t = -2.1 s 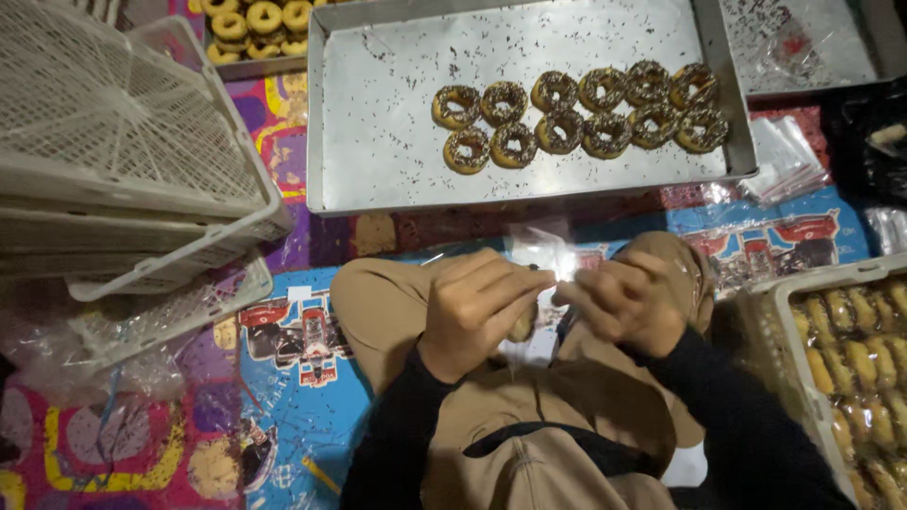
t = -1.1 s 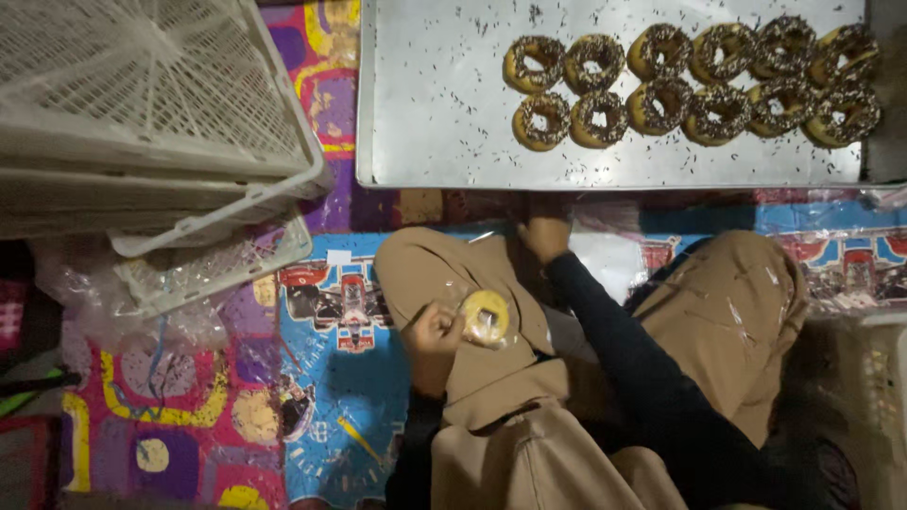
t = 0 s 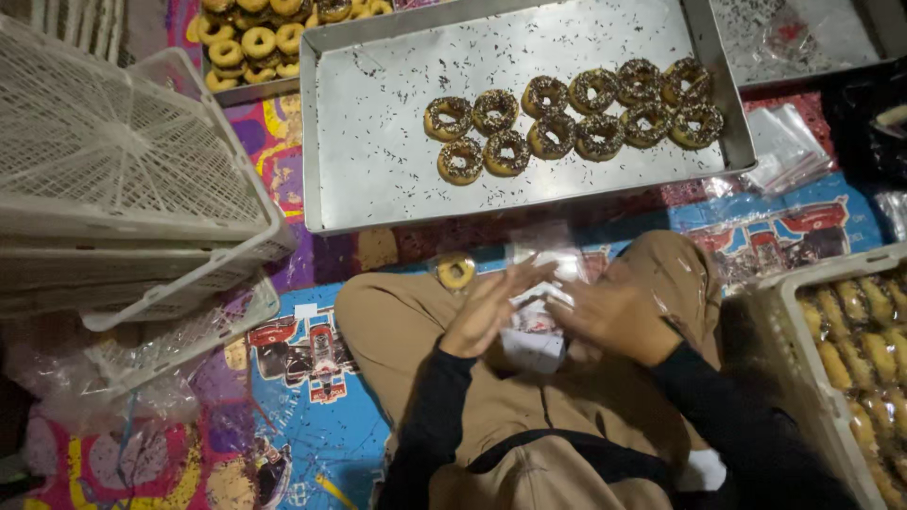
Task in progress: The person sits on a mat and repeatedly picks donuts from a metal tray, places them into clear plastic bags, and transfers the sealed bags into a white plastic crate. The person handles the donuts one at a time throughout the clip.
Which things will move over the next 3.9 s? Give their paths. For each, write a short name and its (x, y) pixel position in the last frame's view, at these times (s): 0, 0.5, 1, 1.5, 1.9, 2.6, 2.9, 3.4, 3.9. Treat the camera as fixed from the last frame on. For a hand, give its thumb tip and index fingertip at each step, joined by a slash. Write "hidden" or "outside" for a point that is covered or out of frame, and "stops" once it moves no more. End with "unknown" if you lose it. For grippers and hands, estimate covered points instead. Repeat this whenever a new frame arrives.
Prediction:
chocolate sprinkle donut: (448, 118) (448, 118) (448, 118) (448, 118) (448, 118) (448, 118) (448, 118) (410, 129) (448, 221)
clear plastic bag: (533, 300) (536, 332) (514, 321) (511, 310) (517, 318) (523, 261) (371, 237) (381, 207) (427, 222)
left hand: (507, 273)/(535, 265) (523, 315)/(528, 319) (467, 301)/(491, 312) (488, 307)/(502, 283) (491, 319)/(497, 275) (511, 283)/(495, 244) (342, 221)/(351, 213) (341, 200)/(355, 189) (395, 217)/(408, 190)
right hand: (577, 307)/(559, 290) (553, 335)/(555, 297) (538, 327)/(514, 301) (522, 344)/(502, 329) (526, 347)/(504, 319) (515, 246)/(539, 197) (436, 206)/(436, 149) (424, 166)/(422, 70) (437, 244)/(520, 155)

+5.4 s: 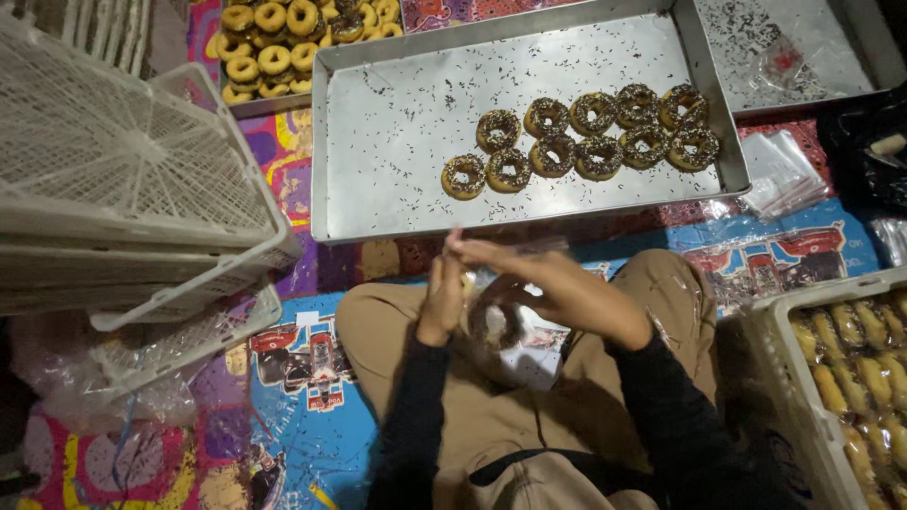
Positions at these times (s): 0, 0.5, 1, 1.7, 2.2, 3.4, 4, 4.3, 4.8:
chocolate sprinkle donut: (496, 320) (534, 308) (443, 301) (445, 308) (462, 271) hidden (453, 277) stops
chocolate sprinkle donut: (463, 177) (463, 177) (463, 177) (463, 177) (463, 177) (463, 177) (438, 190) (440, 239) (460, 269)
clear plastic bag: (493, 305) (528, 299) (443, 288) (440, 306) (461, 269) hidden (453, 277) stops
clear plastic bag: hidden hidden hidden hidden (532, 283) (440, 287) (385, 235) (426, 243) (456, 266)
left hand: (455, 247)/(482, 252) (507, 291)/(500, 276) (428, 244)/(429, 236) (429, 308)/(417, 311) (467, 286)/(448, 264) (393, 250)/(410, 238) (332, 223)/(356, 211) (363, 226)/(386, 198) (415, 280)/(424, 231)
right hand: (509, 300)/(480, 236) (519, 304)/(519, 283) (550, 285)/(549, 220) (514, 295)/(517, 279) (542, 277)/(542, 269) (450, 333)/(427, 286) (441, 213)/(460, 143) (439, 263)/(487, 186) (464, 279)/(473, 221)

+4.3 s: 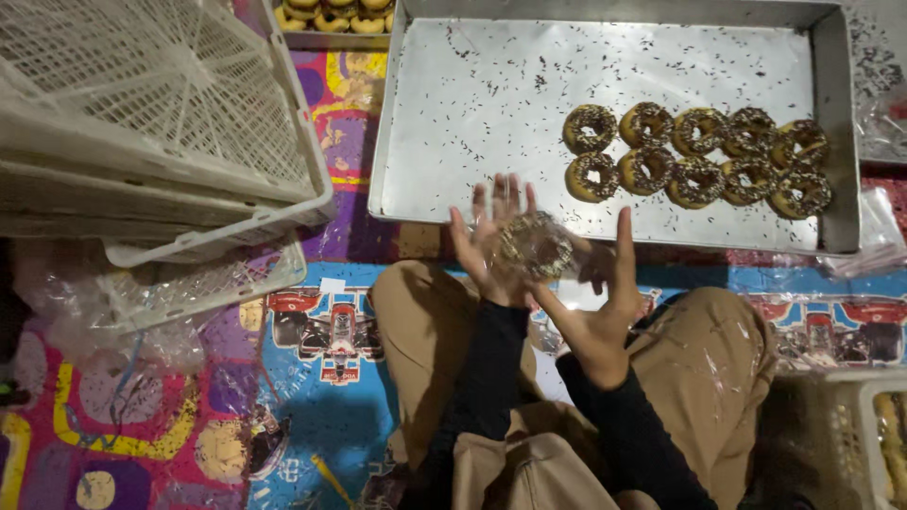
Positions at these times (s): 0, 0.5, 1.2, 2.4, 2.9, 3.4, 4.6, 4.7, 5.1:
bagged chocolate sprinkle donut: hidden hidden hidden hidden hidden (530, 301) outside outside outside
chocolate sprinkle donut: (518, 277) (518, 277) (518, 277) (518, 277) (518, 277) (539, 294) outside outside outside
chocolate sprinkle donut: (536, 248) (563, 293) (646, 385) (524, 314) (515, 314) (533, 293) outside outside outside
clear plastic bag: (518, 277) (518, 277) (518, 277) (518, 277) (518, 277) (539, 294) outside outside outside
clear plastic bag: (510, 244) (569, 300) (657, 389) (529, 307) (515, 316) (535, 292) outside outside outside
left hand: (444, 210)/(475, 182) (510, 297)/(520, 235) (639, 365)/(640, 353) (499, 256)/(500, 259) (495, 318)/(482, 318) (542, 281)/(522, 279) (551, 327)/(558, 314) (532, 325)/(535, 312) (483, 329)/(491, 326)
right hand: (535, 278)/(627, 211) (574, 312)/(617, 257) (649, 387)/(651, 364) (564, 271)/(568, 281) (521, 334)/(527, 341) (532, 294)/(554, 288) outside outside (606, 299)/(615, 279)

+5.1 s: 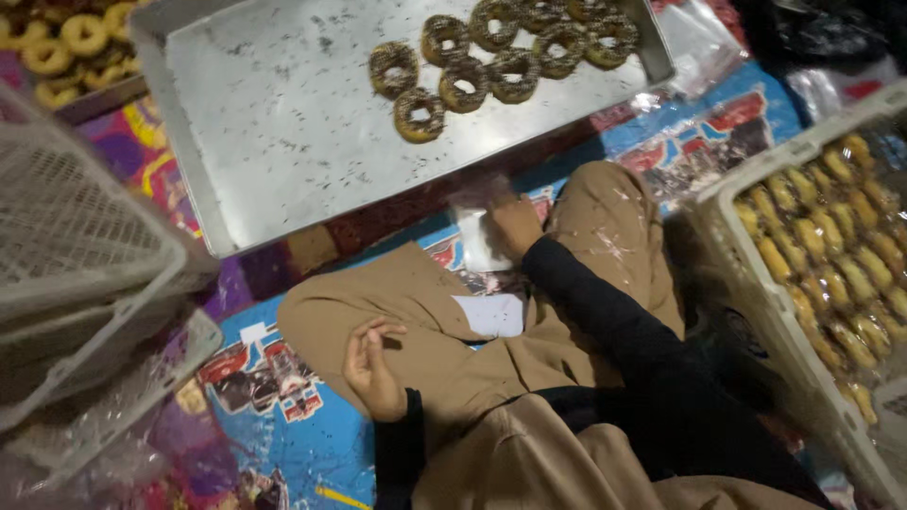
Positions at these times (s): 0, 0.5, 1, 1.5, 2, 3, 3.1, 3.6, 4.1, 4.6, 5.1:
chocolate sprinkle donut: (393, 69) (393, 69) (393, 69) (393, 69) (378, 90) (343, 257) (364, 273) (506, 305) (467, 319) (379, 436) (319, 313)
clear plastic bag: hidden (471, 249) (470, 262) (522, 258) (275, 273) (334, 281) (354, 313) (500, 357) (471, 388) (375, 471) (329, 317)
left hand: (374, 331)/(383, 322) (381, 348)/(373, 337) (485, 261)/(469, 248) (533, 289)/(501, 239) (237, 268)/(249, 260) (305, 259)/(270, 210) (343, 257)/(305, 209) (481, 262)/(466, 253) (468, 312)/(458, 302) (368, 352)/(356, 330) (330, 330)/(329, 335)
right hand: (490, 235)/(489, 214) (492, 240)/(488, 230) (499, 269)/(500, 268) (504, 265)/(522, 199) (364, 122)/(382, 76) (389, 291)/(383, 207) (396, 286)/(399, 210) (527, 254)/(499, 167) (475, 316)/(477, 293) (531, 234)/(514, 197) (404, 281)/(409, 273)

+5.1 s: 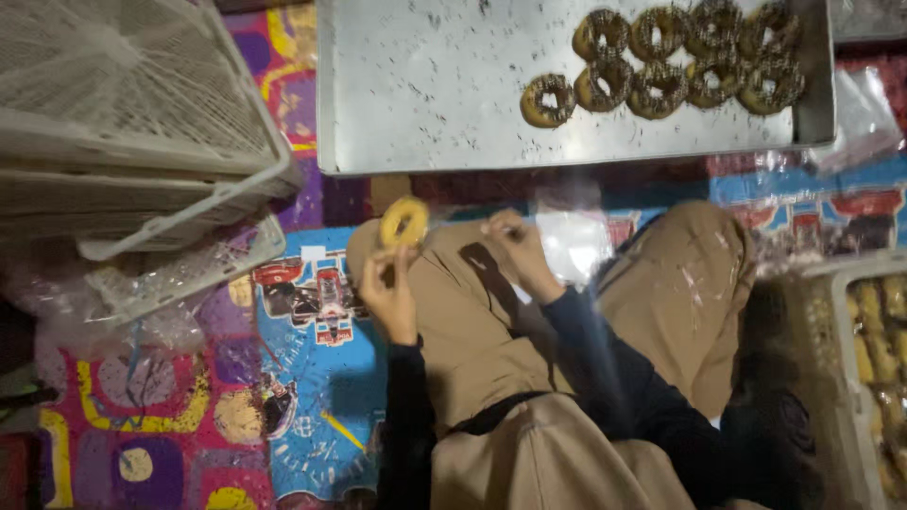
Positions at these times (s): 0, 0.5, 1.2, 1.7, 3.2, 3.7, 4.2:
chocolate sprinkle donut: (404, 224) (429, 210) (497, 216) (494, 228) stops
chocolate sprinkle donut: (547, 101) (547, 101) (547, 101) (547, 101) (558, 201) (556, 191) (542, 184)
clear plastic bag: (414, 229) (429, 212) (497, 216) (492, 229) stops
clear plastic bag: hidden hidden (555, 227) (614, 240) (504, 175) (564, 197) (532, 185)
left hand: (401, 247)/(398, 252) (406, 238)/(400, 239) (480, 213)/(472, 209) (615, 255)/(626, 244) (454, 141)/(481, 109) (500, 164)/(523, 102) (502, 185)/(530, 138)
right hand: (481, 228)/(487, 223) (464, 229)/(463, 237) (568, 224)/(562, 210) (614, 266)/(601, 238) (558, 231)/(685, 125) (561, 224)/(702, 127) (562, 198)/(628, 122)

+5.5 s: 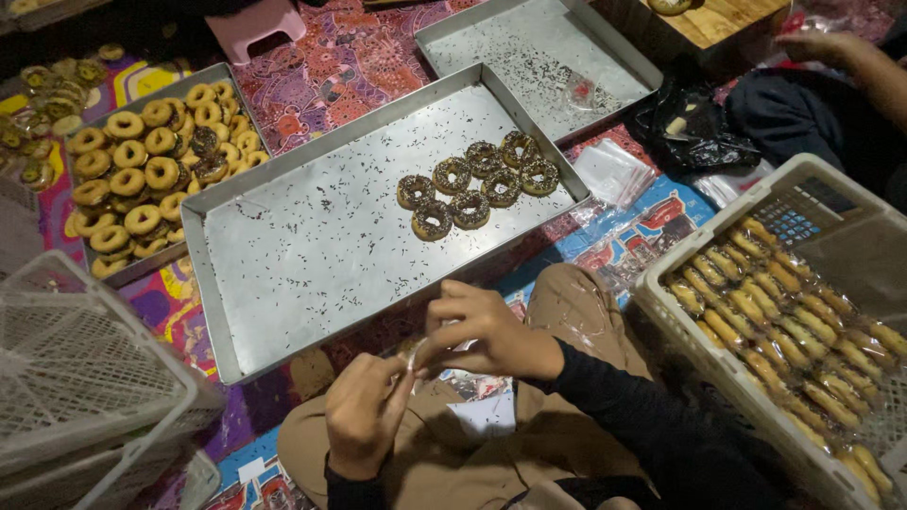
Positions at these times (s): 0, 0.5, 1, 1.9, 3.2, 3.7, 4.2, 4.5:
chocolate sprinkle donut: (415, 354) (375, 432) (350, 416) (404, 379) (406, 366) stops
chocolate sprinkle donut: (431, 220) (431, 220) (431, 220) (431, 220) (431, 220) (429, 217) (404, 249) (405, 346)
clear plastic bag: (417, 357) (376, 422) (356, 415) (404, 379) (406, 367) stops
clear plastic bag: hidden hidden hidden (460, 353) (490, 320) (331, 333) (338, 299) (389, 340)
left hand: (410, 364)/(399, 353) (346, 401)/(345, 395) (333, 449)/(329, 455) (439, 380)/(413, 364) (512, 354)/(507, 329) (292, 336)/(303, 330) (291, 301)/(309, 279) (335, 337)/(345, 305)
right hand: (430, 371)/(420, 356) (491, 353)/(464, 300) (386, 416)/(398, 418) (466, 339)/(465, 336) (485, 339)/(478, 299) (430, 241)/(421, 188) (418, 272)/(422, 200) (410, 368)/(439, 285)

